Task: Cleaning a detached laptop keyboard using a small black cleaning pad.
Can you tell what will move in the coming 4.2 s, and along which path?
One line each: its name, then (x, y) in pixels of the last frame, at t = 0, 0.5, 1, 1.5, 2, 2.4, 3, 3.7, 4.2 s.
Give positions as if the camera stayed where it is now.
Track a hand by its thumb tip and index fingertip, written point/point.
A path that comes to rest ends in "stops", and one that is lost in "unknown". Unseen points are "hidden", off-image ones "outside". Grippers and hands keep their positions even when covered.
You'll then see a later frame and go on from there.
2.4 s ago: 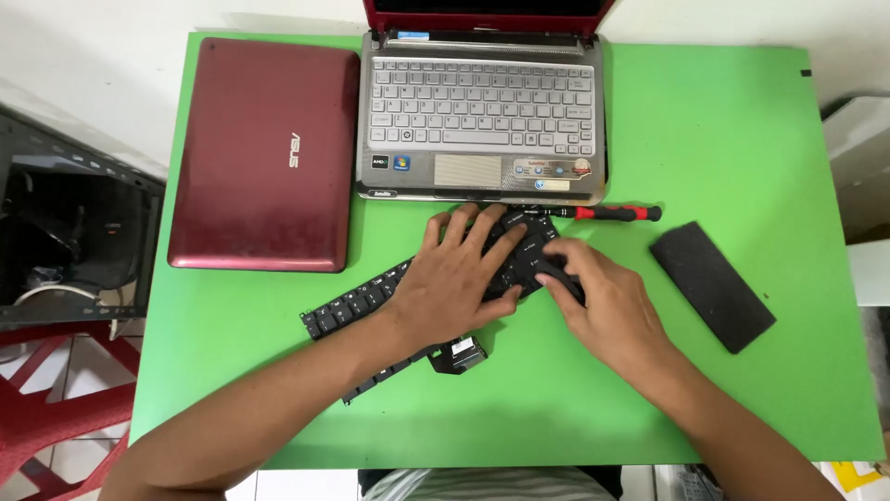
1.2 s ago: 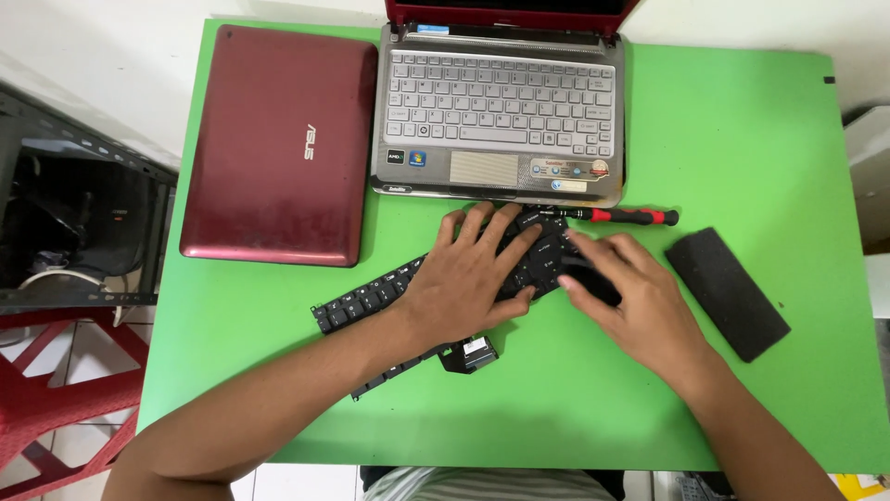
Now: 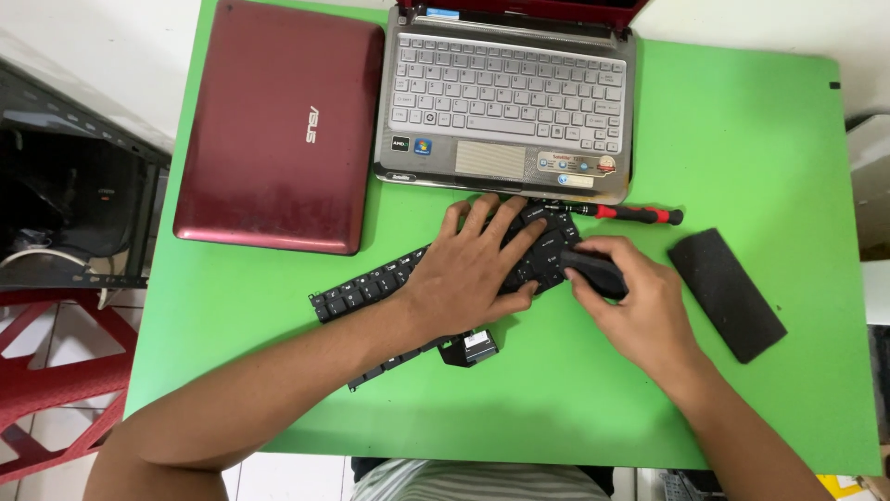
small folded black cleaning pad: (595, 271) (597, 274) (585, 269) (602, 257) (601, 256) (594, 263) (588, 271) (629, 246) (585, 289)
left hand: (533, 285)/(539, 224) (534, 285)/(540, 225) (534, 284)/(537, 225) (535, 284)/(539, 224) (533, 283)/(540, 223) (533, 285)/(539, 224) (534, 284)/(540, 224) (531, 303)/(556, 241) (526, 299)/(550, 242)
right hand: (568, 278)/(579, 246) (567, 278)/(579, 250) (560, 270)/(570, 243) (572, 264)/(583, 233) (573, 262)/(582, 230) (567, 269)/(570, 239) (559, 277)/(556, 250) (601, 248)/(606, 226) (582, 296)/(569, 272)

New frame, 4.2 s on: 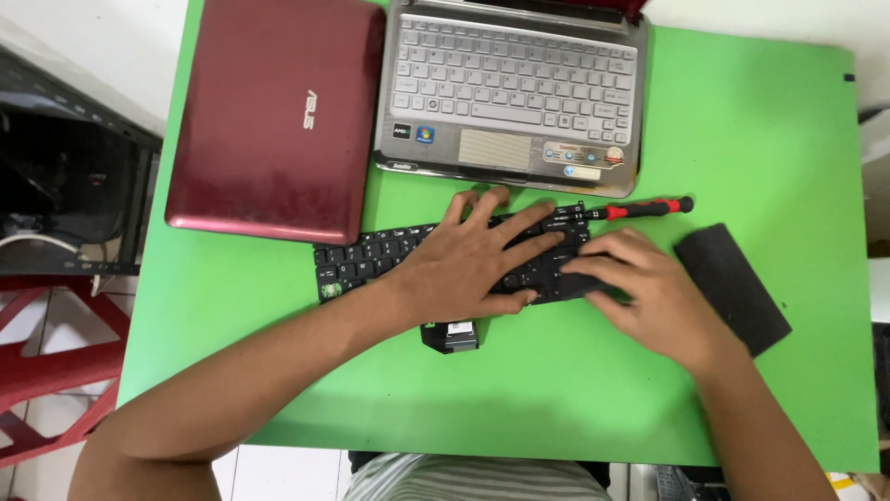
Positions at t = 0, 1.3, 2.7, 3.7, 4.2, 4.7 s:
small folded black cleaning pad: (590, 284) (651, 242) (604, 277) (604, 271) (578, 281) (579, 279)
right hand: (587, 290)/(574, 267) (619, 250)/(628, 215) (578, 287)/(562, 282) (579, 271)/(574, 252) (574, 295)/(562, 273) (572, 287)/(563, 275)

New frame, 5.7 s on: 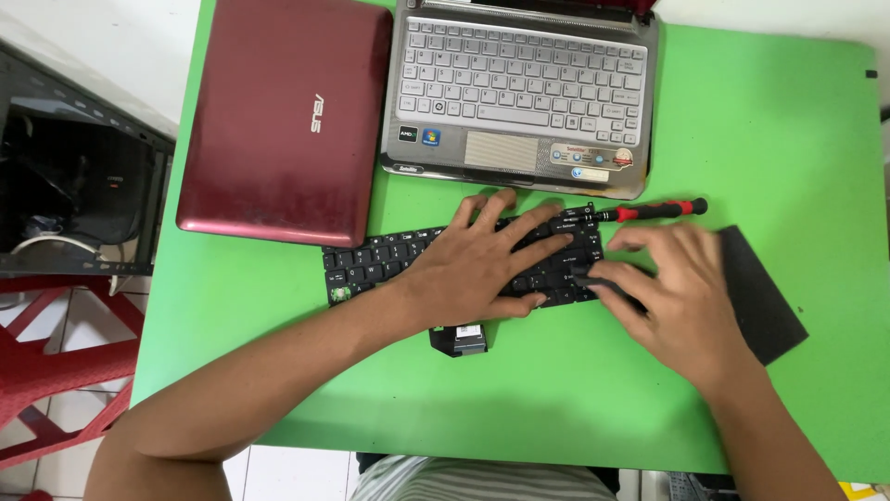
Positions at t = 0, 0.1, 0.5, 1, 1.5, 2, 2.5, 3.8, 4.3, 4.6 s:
detached black laptop keyboard: (463, 270) (463, 270) (463, 271) (464, 272) (463, 272) (461, 271) (462, 270) (470, 274) (478, 288) (487, 306)
small folded black cleaning pad: (609, 288) (622, 247) (593, 276) (576, 275) (593, 262) (599, 286) (576, 280) (621, 258) (627, 275) (633, 280)
left hand: (545, 301)/(569, 234) (546, 301)/(569, 234) (546, 302)/(569, 233) (546, 302)/(571, 235) (546, 302)/(568, 233) (545, 301)/(566, 234) (544, 299)/(568, 235) (543, 316)/(574, 239) (547, 319)/(575, 239) (558, 328)/(575, 233)
right hand: (595, 280)/(598, 269) (609, 263)/(608, 264) (580, 301)/(579, 284) (571, 302)/(562, 282) (602, 283)/(579, 268) (585, 291)/(576, 260) (591, 297)/(563, 288) (613, 286)/(590, 265) (617, 282)/(601, 246) (624, 281)/(611, 255)

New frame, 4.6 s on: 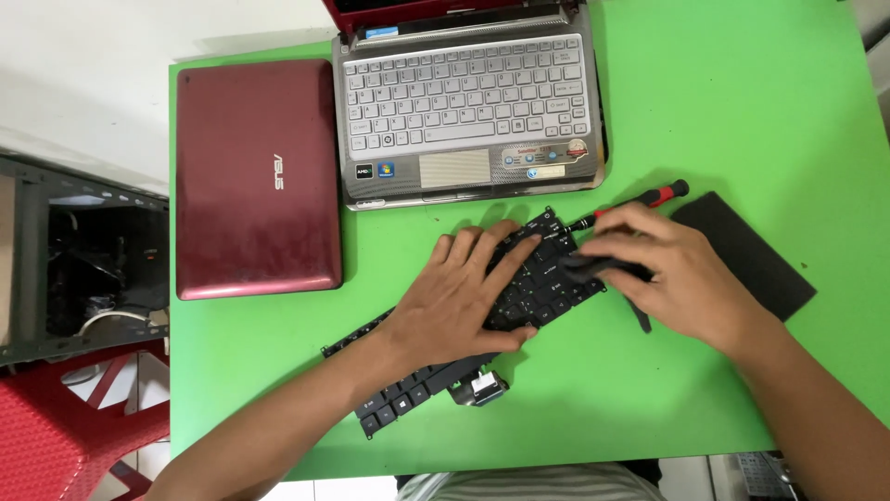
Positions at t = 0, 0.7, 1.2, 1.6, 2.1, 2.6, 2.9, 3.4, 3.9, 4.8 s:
detached black laptop keyboard: (460, 323) (459, 323) (459, 323) (463, 324) (459, 324) (460, 323) (460, 322) (466, 345) (460, 334) (459, 337)
small folded black cleaning pad: (608, 270) (579, 268) (561, 280) (617, 251) (580, 267) (634, 240) (629, 254) (641, 246) (613, 311) (598, 338)
left hand: (535, 333)/(533, 237) (532, 336)/(535, 241) (530, 336)/(538, 240) (537, 333)/(536, 239) (537, 336)/(534, 240) (533, 334)/(534, 243) (536, 333)/(534, 240) (536, 379)/(555, 282) (518, 382)/(553, 288) (520, 381)/(551, 291)
right hand: (600, 272)/(581, 249) (569, 286)/(559, 280) (544, 295)/(543, 291) (616, 259)/(596, 239) (574, 290)/(551, 271) (632, 247)/(615, 221) (606, 262)/(600, 228) (617, 252)/(611, 225) (596, 323)/(583, 302) (579, 348)/(574, 329)

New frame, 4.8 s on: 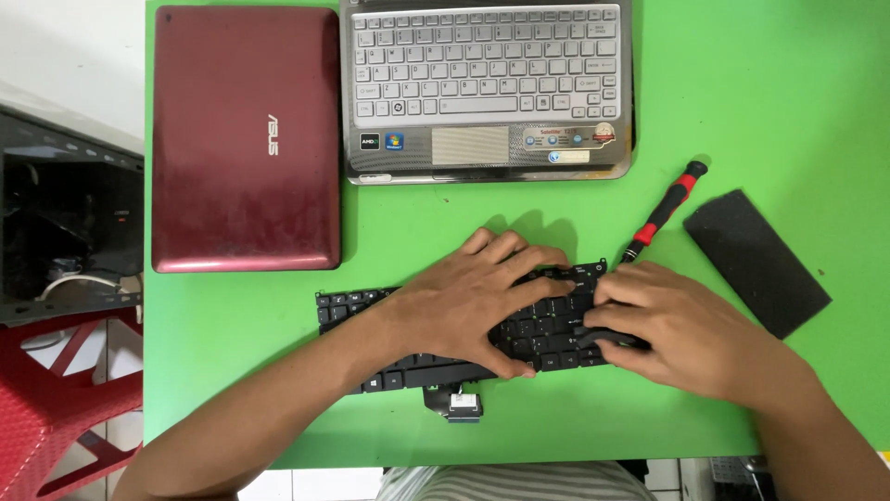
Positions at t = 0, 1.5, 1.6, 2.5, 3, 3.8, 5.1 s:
small folded black cleaning pad: (612, 337) (585, 333) (574, 334) (571, 329) (579, 310) (642, 292) (610, 326)
right hand: (592, 347)/(586, 326) (570, 342)/(563, 317) (566, 342)/(565, 326) (568, 339)/(559, 321) (575, 326)/(568, 315) (623, 302)/(627, 273) (588, 334)/(581, 312)

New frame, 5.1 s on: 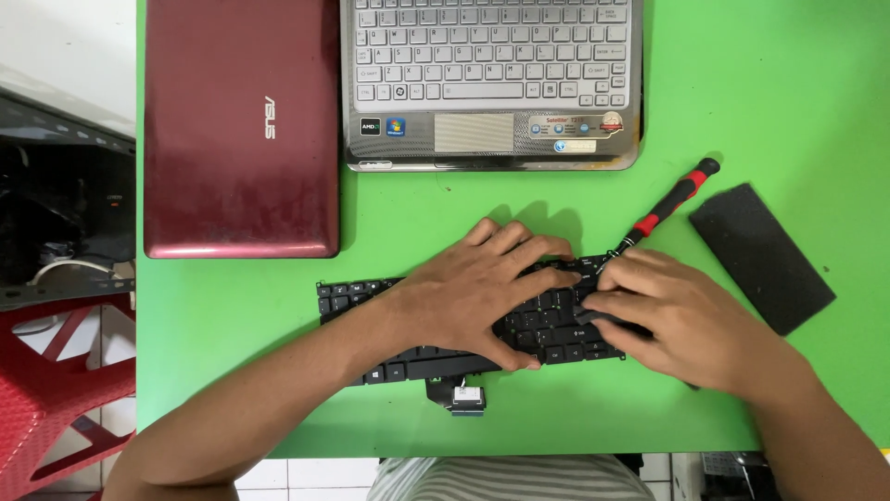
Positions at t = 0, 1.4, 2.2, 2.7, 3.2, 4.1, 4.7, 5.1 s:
detached black laptop keyboard: (470, 319) (468, 322) (466, 321) (474, 302) (485, 298) stops
small folded black cleaning pad: (613, 320) (621, 309) (611, 310) (680, 251) (660, 261) (648, 270) (630, 282) (612, 277)
left hand: (534, 370)/(571, 278) (533, 372)/(571, 277) (534, 370)/(569, 274) (537, 340)/(565, 257) (546, 334)/(572, 256) stops
right hand: (590, 328)/(583, 305) (600, 316)/(593, 291) (590, 318)/(583, 294) (660, 245)/(645, 224) (636, 264)/(605, 246) (621, 272)/(597, 244) (607, 288)/(602, 267) (597, 302)/(583, 284)

